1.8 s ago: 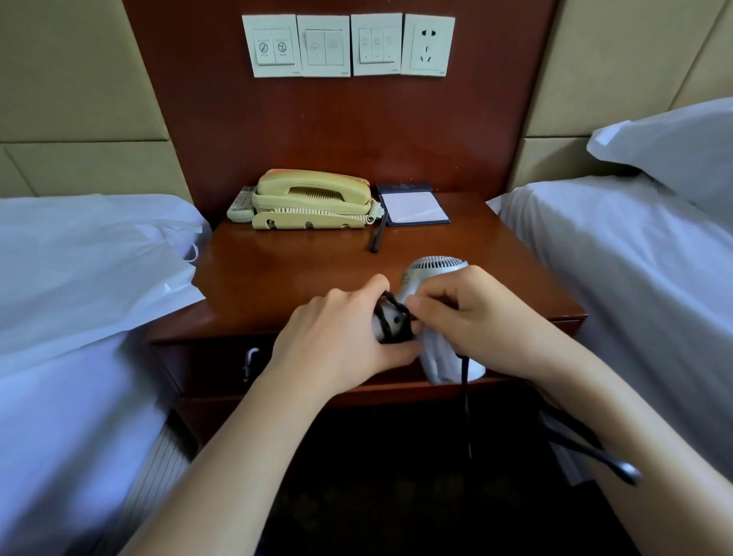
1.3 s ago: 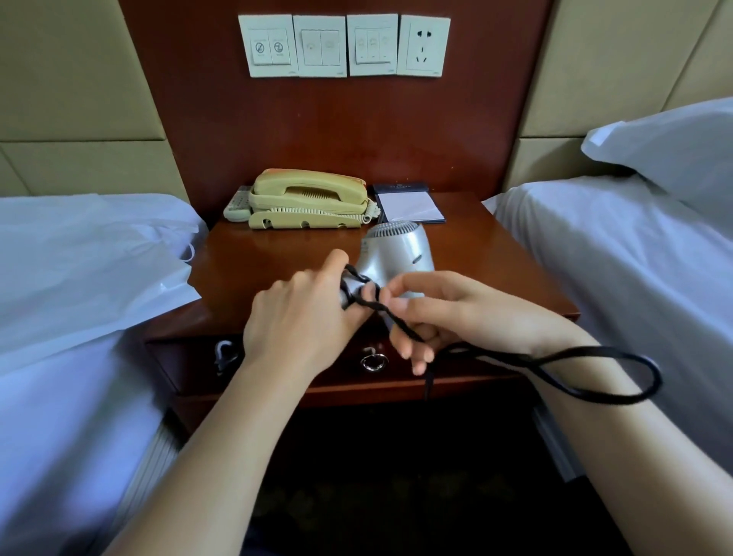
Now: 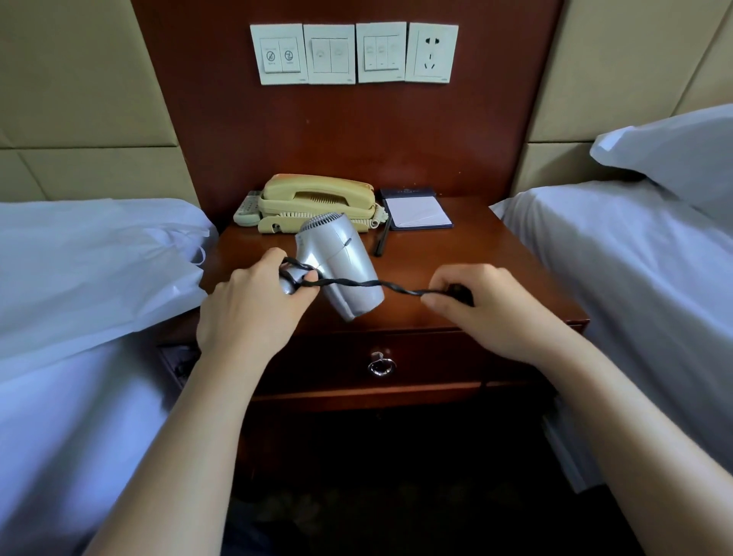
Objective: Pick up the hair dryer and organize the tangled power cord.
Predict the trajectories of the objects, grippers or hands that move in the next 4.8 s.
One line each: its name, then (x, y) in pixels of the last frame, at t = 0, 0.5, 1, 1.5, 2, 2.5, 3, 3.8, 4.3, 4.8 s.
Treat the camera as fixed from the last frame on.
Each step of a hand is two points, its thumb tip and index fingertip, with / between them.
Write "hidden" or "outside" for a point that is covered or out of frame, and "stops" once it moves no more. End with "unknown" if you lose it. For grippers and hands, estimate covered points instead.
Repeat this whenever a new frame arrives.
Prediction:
silver hair dryer with black cord: (321, 268) (425, 343) (362, 266) (317, 236) (271, 226) (267, 232) (289, 236) (328, 239) (218, 243) (226, 242)
left hand: (315, 269)/(286, 277) (393, 316)/(368, 344) (325, 258)/(354, 299) (294, 247)/(333, 282) (249, 245)/(294, 267) (252, 251)/(293, 276) (280, 258)/(315, 280) (300, 252)/(335, 278) (212, 273)/(239, 281) (219, 269)/(251, 276)
right hand: (421, 295)/(437, 310) (451, 238)/(473, 250) (406, 308)/(419, 337) (385, 344)/(376, 337) (399, 298)/(394, 322) (401, 320)/(397, 328) (388, 294)/(363, 286) (411, 278)/(436, 311) (476, 277)/(507, 314) (396, 348)/(380, 376)

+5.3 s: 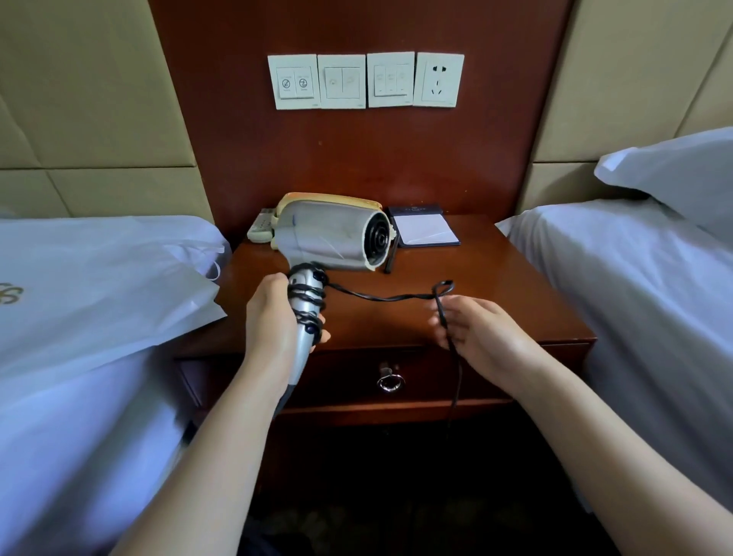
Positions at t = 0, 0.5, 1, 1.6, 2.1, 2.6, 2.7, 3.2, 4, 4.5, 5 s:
silver hair dryer with black cord: (313, 259) (260, 257) (294, 254) (308, 264) (393, 312) (455, 371) (459, 378) (380, 293) (402, 307) (429, 331) (448, 376)
left hand: (287, 277)/(312, 288) (256, 281)/(285, 292) (288, 282)/(321, 294) (288, 271)/(307, 291) (389, 329)/(377, 316) (443, 356)/(427, 337) (438, 360)/(432, 357) (349, 284)/(361, 311) (395, 372)/(386, 306) (397, 389)/(411, 311) (440, 410)/(428, 352)
right hand: (438, 301)/(426, 311) (484, 275)/(521, 312) (430, 381)/(399, 383) (407, 321)/(404, 345) (409, 302)/(407, 320) (437, 286)/(461, 298) (450, 281)/(475, 301) (431, 328)/(448, 362) (405, 340)/(424, 357) (423, 365)/(449, 383) (411, 307)/(422, 333)

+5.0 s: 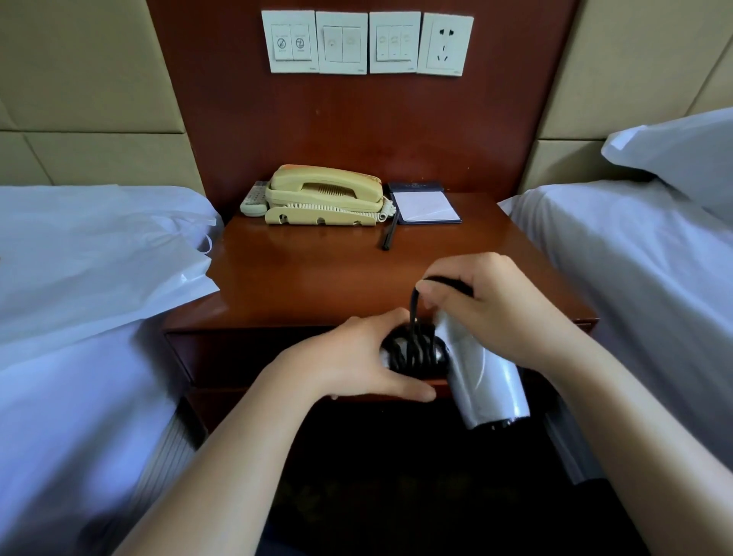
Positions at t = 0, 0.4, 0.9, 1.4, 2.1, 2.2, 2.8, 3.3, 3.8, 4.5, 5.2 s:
silver hair dryer with black cord: (451, 353) (479, 383) (434, 302) (346, 241) (456, 356) (460, 367) (459, 344) (356, 237) (387, 284) (482, 397) (424, 278)
left hand: (442, 387)/(429, 329) (442, 360)/(420, 384) (380, 275)/(388, 343) (305, 248)/(335, 288) (405, 282)/(390, 355) (425, 308)/(402, 371) (387, 306)/(406, 320) (306, 261)/(342, 294) (334, 260)/(348, 289) (431, 345)/(388, 367) (368, 267)/(394, 268)
right hand: (415, 281)/(426, 309) (449, 286)/(490, 309) (478, 307)/(485, 328) (389, 353)/(426, 375) (391, 308)/(449, 305) (397, 320)/(454, 306) (460, 293)/(458, 296) (401, 319)/(424, 358) (344, 339)/(345, 338) (398, 312)/(425, 314) (449, 303)/(480, 299)

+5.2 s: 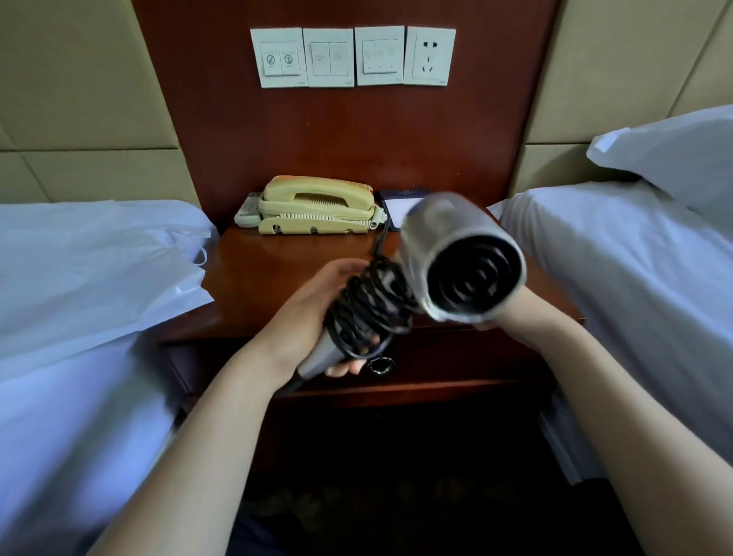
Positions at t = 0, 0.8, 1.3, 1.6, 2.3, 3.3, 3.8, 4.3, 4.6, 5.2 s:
silver hair dryer with black cord: (410, 284) (341, 263) (468, 384) (489, 402) (366, 226) (378, 276) (368, 274) stops
left hand: (356, 275)/(381, 275) (299, 260)/(324, 305) (402, 295)/(430, 330) (420, 346)/(387, 374) (336, 262)/(388, 281) (362, 276)/(388, 312) (368, 282)/(355, 276) (369, 286)/(367, 277) (364, 275)/(370, 283) (374, 277)/(381, 278)
right hand: (433, 308)/(465, 303) (356, 328)/(364, 333) (392, 305)/(416, 307) (415, 319)/(420, 330) (387, 268)/(390, 284) (397, 280)/(387, 276) (391, 287)/(381, 282) (389, 290)/(396, 289) (387, 305)/(390, 299) (375, 306)/(391, 310)

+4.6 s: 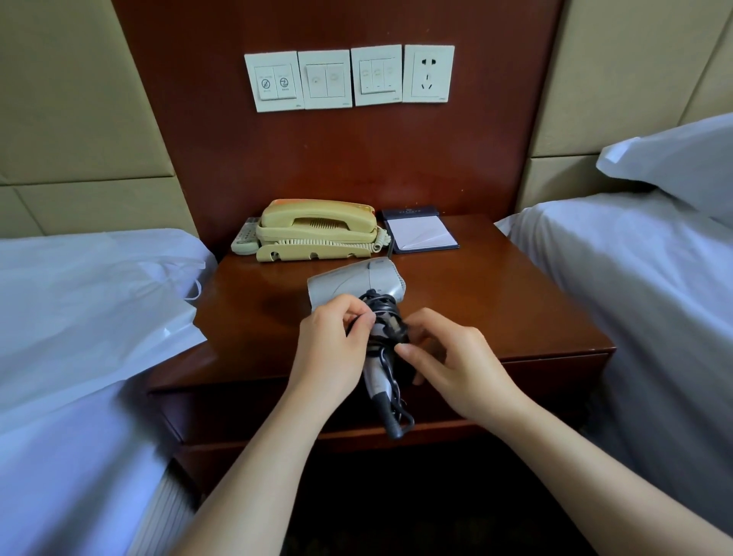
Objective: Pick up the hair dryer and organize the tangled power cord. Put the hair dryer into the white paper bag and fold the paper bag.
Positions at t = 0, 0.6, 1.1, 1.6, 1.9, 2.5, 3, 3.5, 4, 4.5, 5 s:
silver hair dryer with black cord: (373, 305) (373, 306) (374, 299) (371, 303) (368, 306) (406, 289) (464, 272) (463, 266) (471, 271) stops
white bag with gold logo: (77, 332) (77, 332) (77, 332) (77, 332) (77, 332) (77, 332) (77, 332) (77, 332) (77, 332) outside outside
left hand: (368, 309)/(375, 318) (379, 312)/(388, 314) (389, 317)/(400, 322) (375, 328)/(366, 345) (340, 314)/(333, 301) (402, 312)/(405, 310) (471, 297)/(456, 286) (418, 320)/(427, 320) (125, 381)/(120, 331) (14, 468)/outside outside
right hand: (395, 344)/(398, 338) (382, 345)/(400, 351) (387, 333)/(414, 341) (391, 334)/(407, 319) (390, 334)/(397, 315) (422, 313)/(418, 289) (484, 296)/(482, 278) (468, 299)/(474, 278) (207, 329)/(209, 339) (147, 315)/(183, 308) (165, 254)/(156, 271)

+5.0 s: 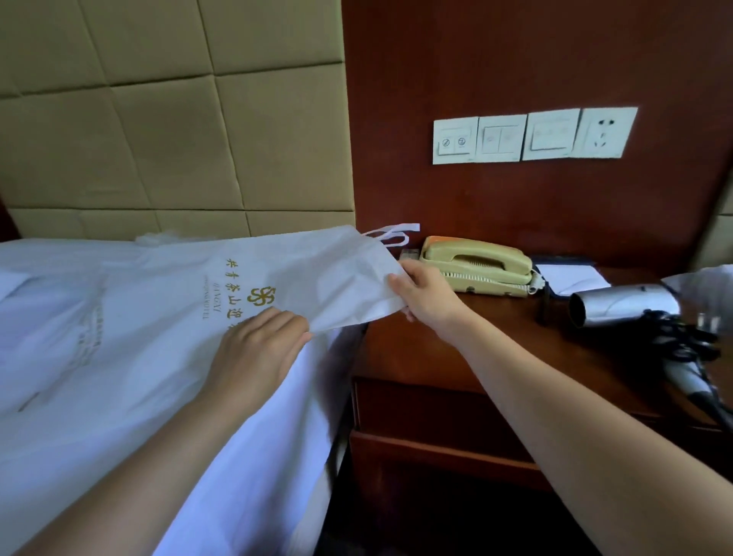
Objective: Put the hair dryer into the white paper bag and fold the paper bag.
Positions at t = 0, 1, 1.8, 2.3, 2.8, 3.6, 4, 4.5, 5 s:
white bag with gold logo: (189, 321) (431, 294) (454, 297) (444, 306) (445, 319) (426, 326) (433, 373) (473, 399) (471, 425)
left hand: (303, 327)/(289, 342) (480, 367)/(473, 332) (539, 338)/(537, 324) (484, 336)/(490, 330) (417, 341)/(445, 309) (447, 220)/(407, 200) (437, 277)/(419, 223) (500, 334)/(455, 292) (521, 245)/(481, 295)
right hand: (393, 276)/(391, 288) (534, 359)/(524, 348) (545, 341)/(523, 319) (534, 355)/(508, 327) (545, 384)/(565, 412) (436, 387)/(430, 360) (494, 324)/(473, 276) (536, 307)/(509, 265) (527, 331)/(503, 275)

